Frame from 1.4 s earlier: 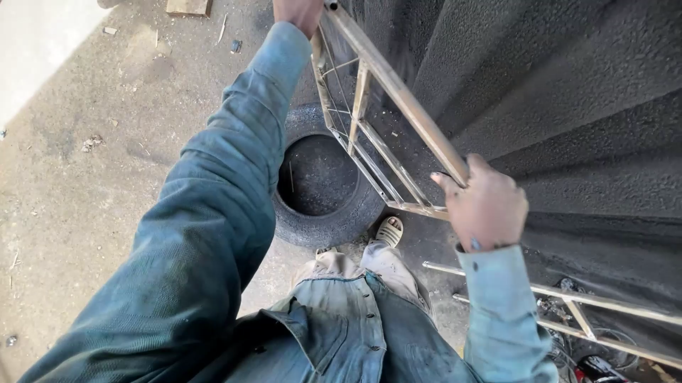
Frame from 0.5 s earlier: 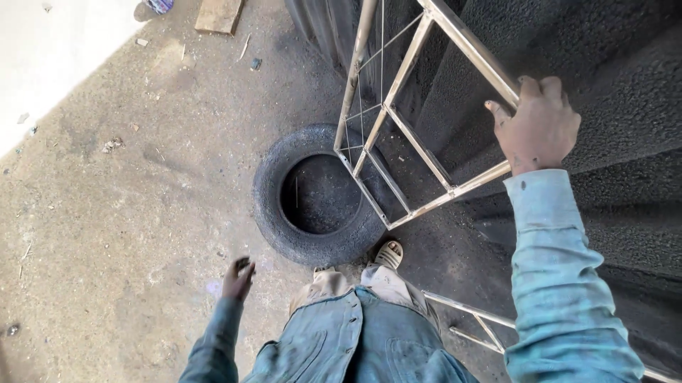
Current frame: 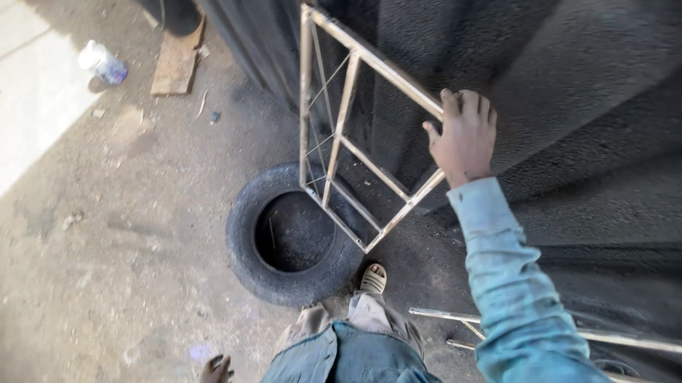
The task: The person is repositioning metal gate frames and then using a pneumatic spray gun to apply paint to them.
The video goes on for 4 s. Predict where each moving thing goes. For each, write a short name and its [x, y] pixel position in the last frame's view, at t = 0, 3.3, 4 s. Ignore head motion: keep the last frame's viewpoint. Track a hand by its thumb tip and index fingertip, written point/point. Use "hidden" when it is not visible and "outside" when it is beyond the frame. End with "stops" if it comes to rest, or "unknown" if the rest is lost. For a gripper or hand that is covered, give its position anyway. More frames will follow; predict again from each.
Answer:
metal gate frame with crossed wires: [368, 147] [354, 154] [354, 154]
left hand: [230, 346]/[224, 352] outside outside
right hand: [425, 126]/[444, 95] outside outside

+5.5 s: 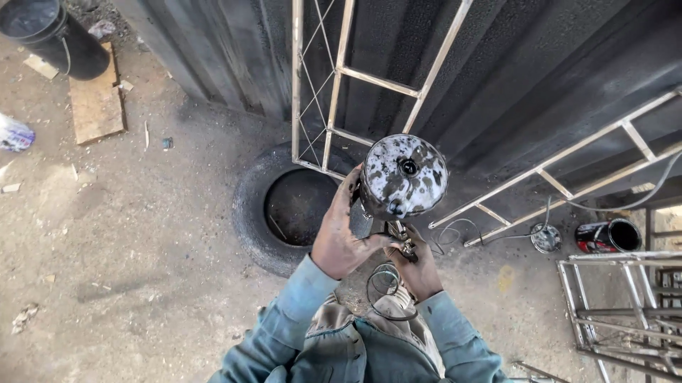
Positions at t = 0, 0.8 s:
paint spray gun with black cup: [399, 199] outside
coiled black air hose: [388, 293] [564, 300]
left hand: [396, 239]/[356, 168] [472, 218]/[465, 188]
right hand: [387, 240]/[389, 230] [641, 327]/[621, 330]

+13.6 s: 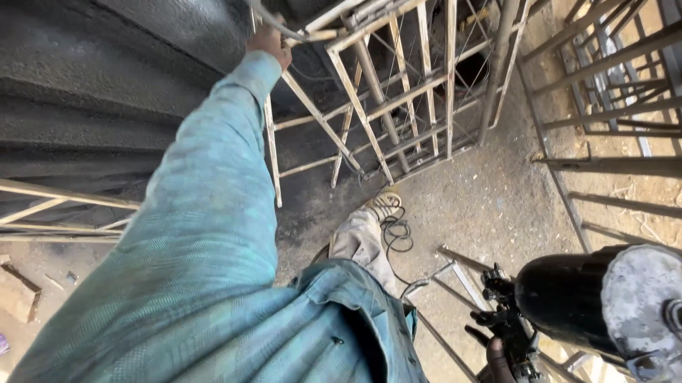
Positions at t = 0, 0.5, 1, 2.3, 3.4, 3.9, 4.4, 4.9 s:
paint spray gun with black cup: hidden hidden [583, 332] outside hidden hidden hidden outside
coiled black air hose: [394, 229] [398, 229] [391, 273] outside [130, 380] [179, 360] outside outside
left hand: [284, 44]/[284, 15] [223, 22]/[218, 16] [189, 159]/[194, 177] outside [64, 364]/[88, 340] [163, 348]/[159, 354] outside outside

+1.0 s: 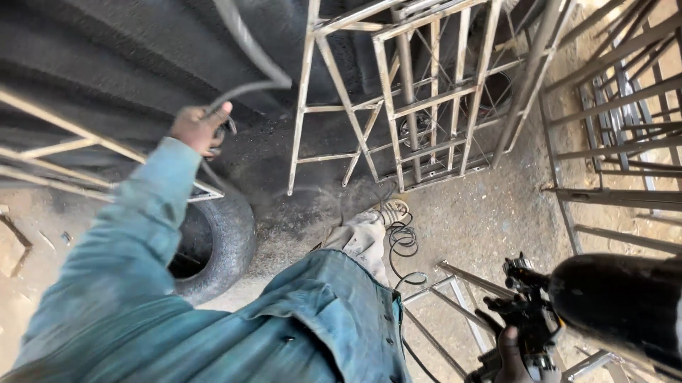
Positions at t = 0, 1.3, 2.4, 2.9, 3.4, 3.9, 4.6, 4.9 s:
paint spray gun with black cup: [575, 303] outside hidden hidden hidden outside outside outside
coiled black air hose: [401, 236] outside [117, 330] [166, 324] [63, 352] outside outside [0, 337]
left hand: [229, 109]/[229, 128] [152, 374]/[155, 325] [58, 301]/[84, 284] [152, 310]/[147, 315] [66, 361]/[66, 361] [68, 358]/[76, 340] [62, 343]/[54, 334] [72, 302]/[67, 287]
right hand: [501, 324]/[513, 308] outside unknown

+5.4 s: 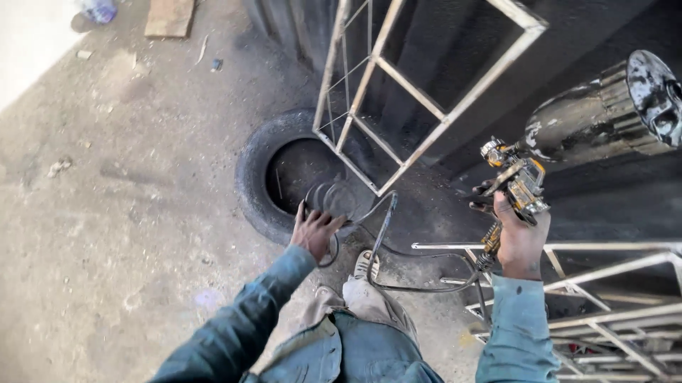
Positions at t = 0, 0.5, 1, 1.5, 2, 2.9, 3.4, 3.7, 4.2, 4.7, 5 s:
paint spray gun with black cup: [543, 149] [566, 140] [529, 160] [479, 170] [492, 182] [572, 181] [663, 176] [612, 158] [551, 140] [539, 136] [536, 133]
coiled black air hose: [343, 218] [386, 241] [447, 216] [426, 259] [448, 279] [487, 279] [484, 237] [472, 218] [479, 229] [495, 232] [507, 246]
left hand: [338, 228]/[343, 218] [376, 238]/[379, 219] [460, 239]/[465, 228] [494, 281]/[488, 261] [470, 266]/[457, 252] [379, 216]/[360, 215] [436, 213]/[429, 209] [452, 213]/[437, 199] [456, 238]/[442, 222] [514, 277]/[482, 229] [565, 305]/[542, 250]
right hand: [493, 189]/[509, 183] [516, 189]/[540, 179] [500, 223]/[504, 208] [463, 240]/[475, 219] [464, 262]/[478, 244] [526, 249]/[533, 224] [624, 252]/[621, 221] [571, 233]/[570, 217] [522, 211]/[526, 203] [504, 206]/[512, 201] [501, 203]/[509, 200]

